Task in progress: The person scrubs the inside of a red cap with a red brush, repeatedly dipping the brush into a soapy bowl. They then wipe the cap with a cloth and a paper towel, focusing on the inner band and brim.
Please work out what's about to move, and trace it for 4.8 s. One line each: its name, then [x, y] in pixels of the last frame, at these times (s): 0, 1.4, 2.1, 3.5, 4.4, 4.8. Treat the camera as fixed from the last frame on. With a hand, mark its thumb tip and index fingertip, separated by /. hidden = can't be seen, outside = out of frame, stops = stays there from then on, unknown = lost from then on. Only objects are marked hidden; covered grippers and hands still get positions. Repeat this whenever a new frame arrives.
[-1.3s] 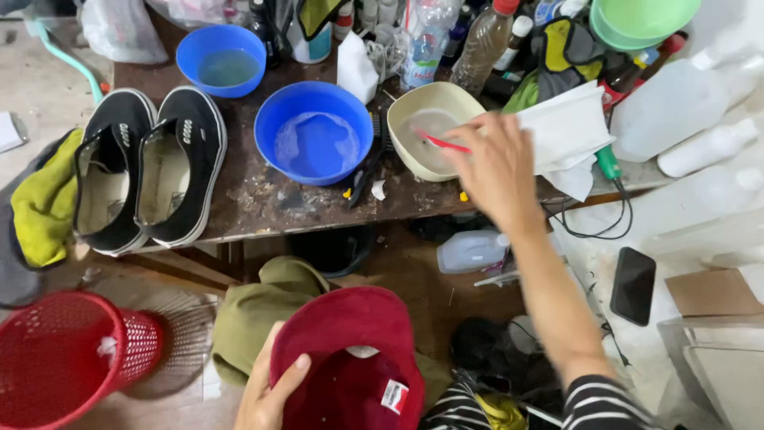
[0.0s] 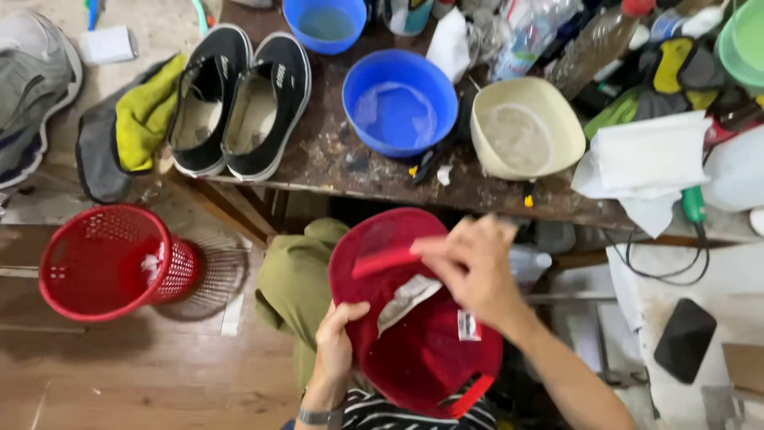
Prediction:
red cap: [415, 313] [405, 333] [391, 338] [384, 337] [384, 329] [395, 332]
red toothbrush: [400, 257] [402, 230] [379, 263] [432, 223] [372, 294] [363, 296]
left hand: [365, 314]/[367, 299] [296, 272]/[376, 260] [297, 248]/[381, 244] [329, 281]/[354, 277] [289, 251]/[363, 247] [295, 270]/[367, 267]
right hand: [425, 264]/[413, 255] [421, 234]/[418, 229] [415, 263]/[435, 235] [453, 227]/[449, 220] [392, 290]/[392, 289] [383, 293]/[404, 299]

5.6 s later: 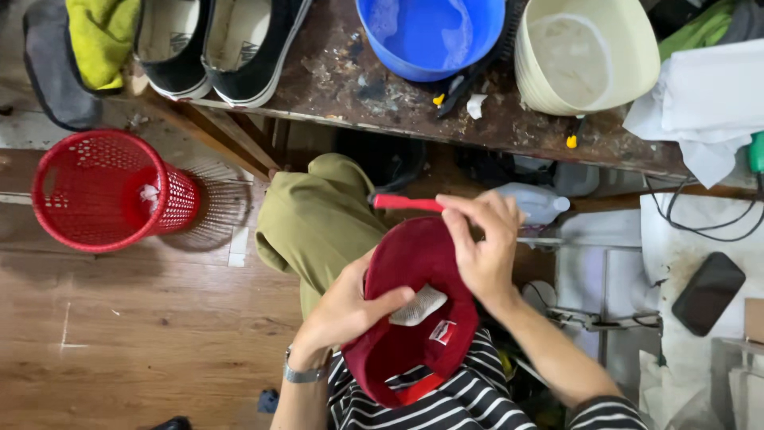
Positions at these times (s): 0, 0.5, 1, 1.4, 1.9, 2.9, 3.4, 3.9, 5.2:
red cap: [414, 311] [408, 315] [422, 264] [409, 249] [422, 255] [405, 247] [397, 247] [377, 240] [339, 269]
red toothbrush: [420, 204] [481, 205] [449, 188] [418, 202] [451, 168] [458, 171] [448, 173] [449, 182] [433, 252]
left hand: [418, 304]/[421, 260] [379, 309]/[370, 256] [396, 286]/[372, 235] [390, 283]/[350, 228] [393, 282]/[353, 226] [373, 273]/[338, 219] [366, 274]/[340, 227] [347, 281]/[324, 243] [334, 209]/[336, 195]
right hand: [446, 218]/[439, 206] [508, 228]/[502, 215] [479, 213]/[471, 197] [466, 224]/[467, 250] [483, 188]/[474, 174] [486, 193]/[478, 179] [482, 180]/[471, 171] [488, 188]/[477, 176] [449, 247]/[454, 239]

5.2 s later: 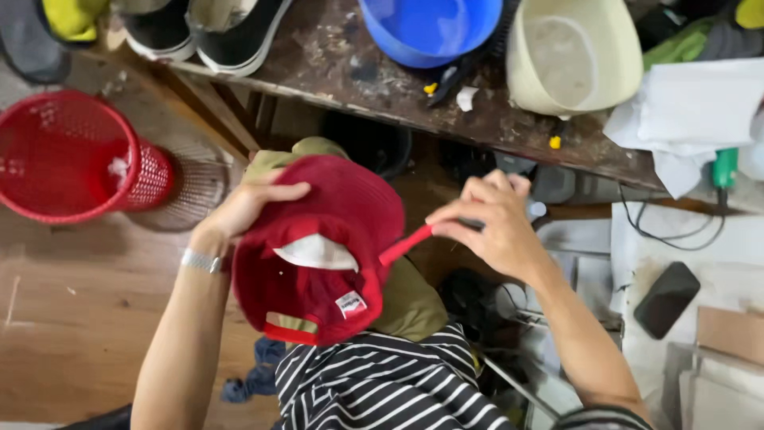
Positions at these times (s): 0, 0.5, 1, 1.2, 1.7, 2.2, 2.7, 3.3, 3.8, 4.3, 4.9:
red toothbrush: [414, 239] [402, 260] [398, 261] [398, 265] [394, 272] [399, 272] [410, 266] [424, 205] [422, 195] [420, 181] [393, 259]
left hand: [316, 188]/[319, 175] [327, 190]/[329, 180] [331, 191]/[332, 180] [330, 194]/[333, 186] [327, 196]/[333, 186] [332, 193]/[336, 181] [324, 193]/[328, 181] [335, 197]/[336, 177] [343, 203]/[344, 179] [355, 209]/[355, 182] [350, 206]/[354, 183]
right hand: [431, 235]/[437, 227] [416, 252]/[422, 250] [413, 252]/[421, 251] [413, 259]/[418, 251] [404, 268]/[407, 261] [412, 268]/[415, 261] [420, 261]/[426, 253] [442, 202]/[449, 198] [441, 193]/[448, 188] [436, 184]/[442, 176] [409, 249]/[414, 243]

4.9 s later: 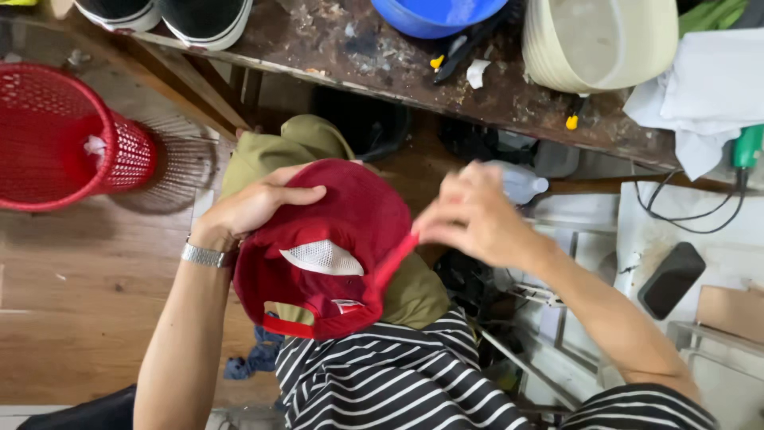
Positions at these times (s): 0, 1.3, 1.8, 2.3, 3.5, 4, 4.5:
red toothbrush: [398, 256] [398, 253] [416, 231] [452, 170] [405, 235] [384, 194] [384, 218]
left hand: [351, 205]/[354, 174] [358, 204]/[354, 170] [352, 206]/[350, 169] [357, 208]/[354, 173] [366, 212]/[358, 178] [365, 193]/[364, 197] [360, 183]/[356, 186]
right hand: [415, 245]/[420, 237] [413, 236]/[417, 236] [430, 221]/[433, 223] [482, 178]/[483, 176] [423, 228]/[429, 220] [407, 191]/[409, 182] [407, 213]/[406, 203]

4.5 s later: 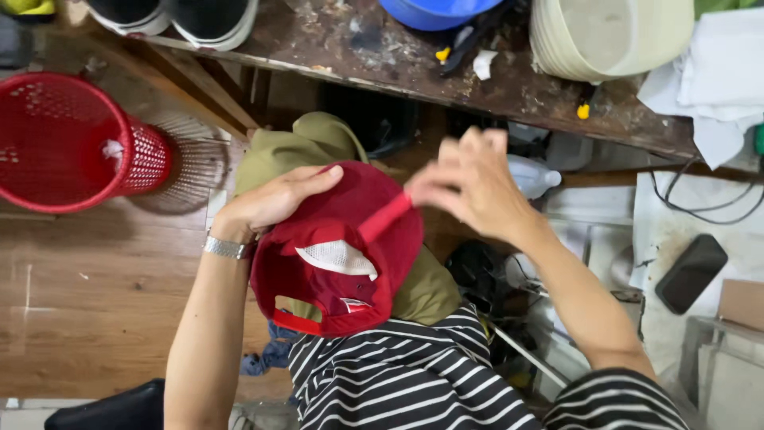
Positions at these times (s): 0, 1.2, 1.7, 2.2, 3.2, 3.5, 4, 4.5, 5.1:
red cap: [337, 251] [339, 248] [338, 241] [332, 250] [301, 216] [301, 218] [304, 218] stops
red toothbrush: [392, 213] [427, 162] [401, 197] [415, 183] [518, 111] outside outside outside [375, 201]
left hand: [367, 177]/[364, 181] [332, 162]/[350, 149] [363, 270]/[357, 270] [366, 282]/[353, 268] [333, 225]/[326, 223] [330, 221]/[327, 220] [340, 234]/[332, 220] [338, 234]/[335, 213] [339, 234]/[335, 211]
right hand: [415, 207]/[414, 197] [451, 165]/[455, 160] [415, 201]/[410, 194] [409, 225]/[409, 198] [548, 139]/[550, 126] outside outside outside [391, 189]/[399, 191]

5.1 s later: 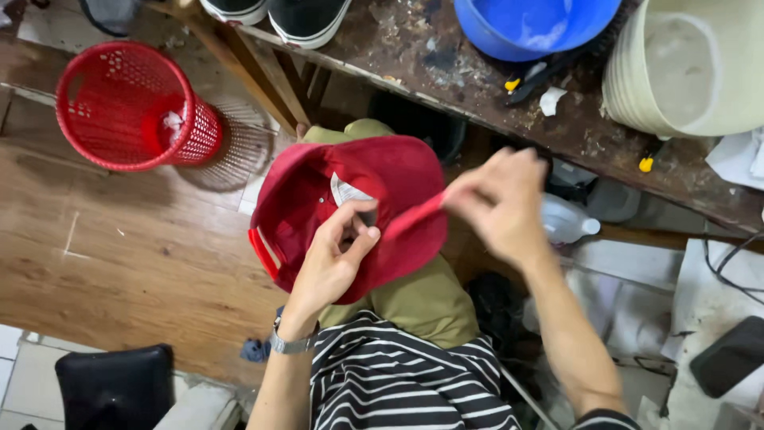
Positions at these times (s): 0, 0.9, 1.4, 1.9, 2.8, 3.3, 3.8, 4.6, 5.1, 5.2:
red toothbrush: [420, 211] [418, 209] [415, 233] [407, 253] [429, 221] [430, 217] [432, 213] [413, 249] [413, 244] [402, 259]
left hand: [376, 237]/[376, 214] [354, 219]/[389, 214] [325, 214]/[386, 212] [318, 213]/[383, 212] [325, 213]/[386, 211] [340, 220]/[385, 212] [328, 213]/[384, 212] [317, 212]/[384, 215] stops
right hand: [438, 201]/[446, 205] [439, 199]/[446, 196] [431, 223]/[438, 223] [417, 245]/[425, 241] [443, 218]/[453, 208] [445, 211]/[456, 204] [449, 209]/[458, 202] [430, 241]/[435, 240] [427, 241]/[433, 241] [415, 253]/[422, 248]

